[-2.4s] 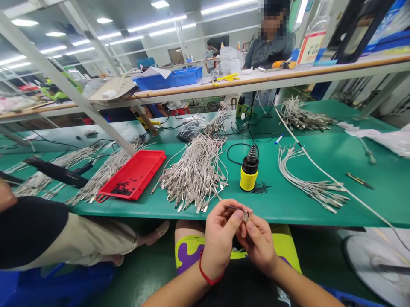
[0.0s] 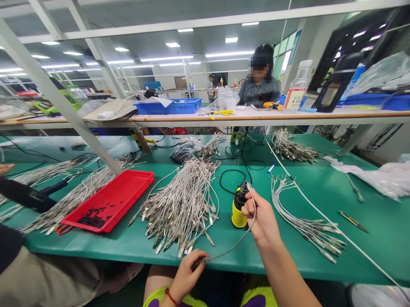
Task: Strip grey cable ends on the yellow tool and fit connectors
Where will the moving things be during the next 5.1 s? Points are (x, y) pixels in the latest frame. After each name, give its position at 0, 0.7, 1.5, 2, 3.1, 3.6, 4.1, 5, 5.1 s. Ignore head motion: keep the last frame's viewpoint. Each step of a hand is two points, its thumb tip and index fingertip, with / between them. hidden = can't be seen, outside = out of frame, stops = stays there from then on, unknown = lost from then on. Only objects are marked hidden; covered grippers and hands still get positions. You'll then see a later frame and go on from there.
grey cable with stripped wire end: (241, 240) (240, 240) (241, 237) (243, 237) (245, 235) (248, 235) (256, 244) stops
left hand: (206, 262)/(209, 260) (206, 264)/(210, 263) (206, 264)/(209, 263) (206, 264)/(210, 264) (207, 265)/(209, 267) (209, 263)/(212, 263) (218, 261)/(222, 260) stops
right hand: (253, 188)/(248, 196) (253, 187)/(248, 195) (255, 189)/(248, 195) (258, 189)/(251, 196) (263, 190)/(257, 196) (282, 194)/(273, 197) (249, 194)/(249, 199) (245, 192)/(247, 199) (246, 192)/(247, 199)

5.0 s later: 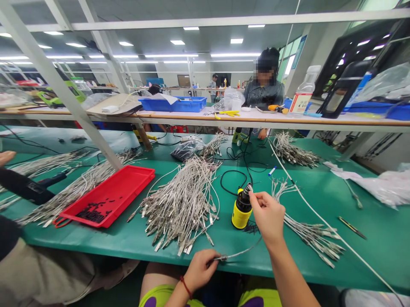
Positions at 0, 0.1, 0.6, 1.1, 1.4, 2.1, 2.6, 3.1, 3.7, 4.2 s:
right hand: (251, 194)/(252, 200) (251, 193)/(252, 201) (250, 194)/(251, 201) (249, 194)/(250, 202) (249, 194)/(250, 202) (246, 195)/(247, 202) (242, 196)/(243, 204) (265, 197)/(259, 197) (265, 202)/(258, 203) (254, 201)/(258, 208)

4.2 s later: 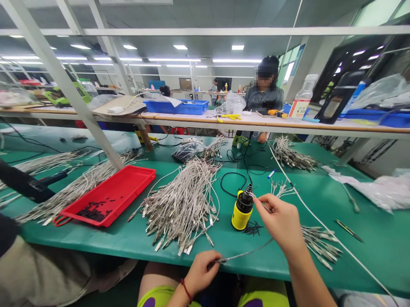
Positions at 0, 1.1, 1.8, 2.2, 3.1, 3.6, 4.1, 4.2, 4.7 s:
grey cable with stripped wire end: (264, 246) (278, 241) (275, 229) (288, 281) outside outside (251, 291) (253, 300) outside
left hand: (220, 264)/(224, 264) outside/(262, 301) outside/(257, 286) (243, 294)/(243, 299) (247, 271)/(252, 266) (252, 281)/(256, 267) outside/(262, 286) outside/(265, 295) outside/(269, 304)
right hand: (255, 200)/(258, 208) (257, 195)/(257, 199) (260, 182)/(264, 188) (289, 219)/(281, 224) (257, 268)/(249, 299) (254, 274)/outside (253, 290)/outside (254, 297)/outside (258, 303)/outside

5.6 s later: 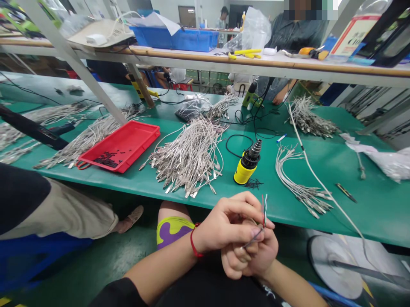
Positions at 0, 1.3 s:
grey cable with stripped wire end: (259, 234) (236, 221)
left hand: (267, 240)/(270, 227) (238, 220)/(238, 214)
right hand: (257, 228)/(255, 248) (236, 218)/(237, 245)

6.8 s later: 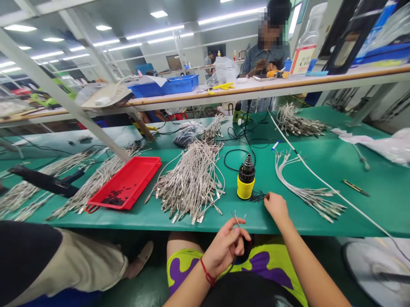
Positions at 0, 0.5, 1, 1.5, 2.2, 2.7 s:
grey cable with stripped wire end: (234, 256) (232, 240) (227, 253) (223, 238) (224, 243) (225, 244)
small black heat-shrink sleeve: hidden (262, 197) (255, 202) (238, 230) (239, 234) (241, 236)
left hand: (240, 228)/(244, 224) (237, 228)/(236, 224) (234, 233)/(236, 230) (236, 234)/(235, 234) (238, 241)/(237, 241) (239, 243)/(239, 242)
right hand: (263, 198)/(266, 198) (261, 198)/(265, 197) (256, 201)/(257, 195) (248, 223)/(248, 221) (251, 225)/(251, 222) (252, 226)/(253, 224)

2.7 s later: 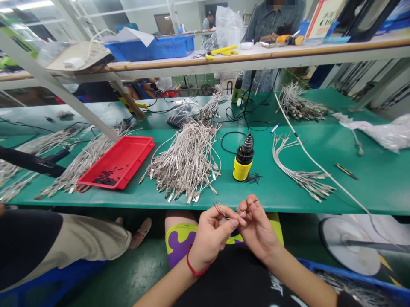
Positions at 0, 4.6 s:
grey cable with stripped wire end: (222, 222) (225, 206)
small black heat-shrink sleeve: (238, 214) (233, 203)
right hand: (250, 205)/(251, 203) (241, 201)/(239, 199)

